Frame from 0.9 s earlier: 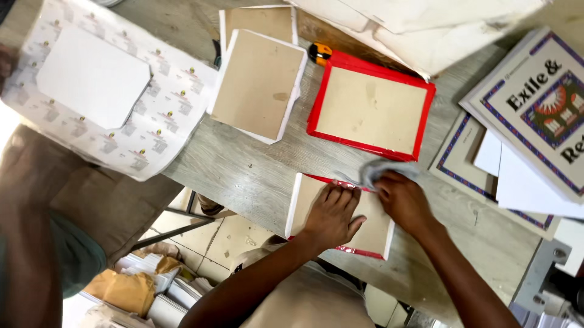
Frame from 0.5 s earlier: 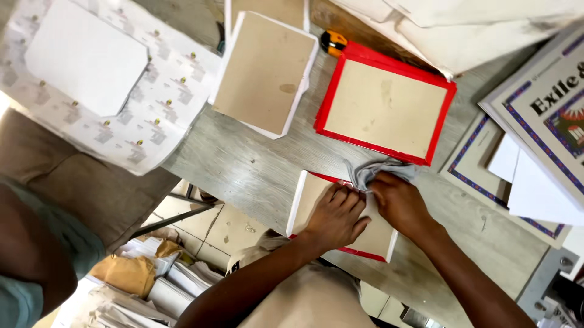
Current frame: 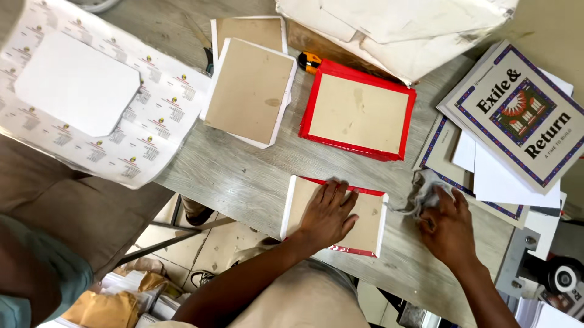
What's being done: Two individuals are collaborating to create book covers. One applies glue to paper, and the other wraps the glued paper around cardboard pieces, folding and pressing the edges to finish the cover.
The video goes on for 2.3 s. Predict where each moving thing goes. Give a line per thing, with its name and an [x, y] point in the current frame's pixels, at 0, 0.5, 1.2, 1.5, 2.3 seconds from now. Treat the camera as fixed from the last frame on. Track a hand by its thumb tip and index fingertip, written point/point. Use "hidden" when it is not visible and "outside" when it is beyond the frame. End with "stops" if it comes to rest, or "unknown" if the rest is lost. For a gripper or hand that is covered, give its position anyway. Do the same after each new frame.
grey cloth rag: [423, 191] [360, 178] [344, 182] [334, 182] [311, 180]
cardboard cover with red and white paper edges: [334, 216] [312, 213] [311, 219] [312, 217] [310, 213]
left hand: [357, 217]/[355, 192] [340, 223]/[332, 185] [326, 225]/[304, 183] [324, 218]/[302, 182] [313, 203]/[295, 183]
right hand: [423, 224]/[424, 224] [367, 189]/[370, 183] [349, 201]/[340, 190] [341, 191]/[332, 187] [315, 182]/[316, 187]

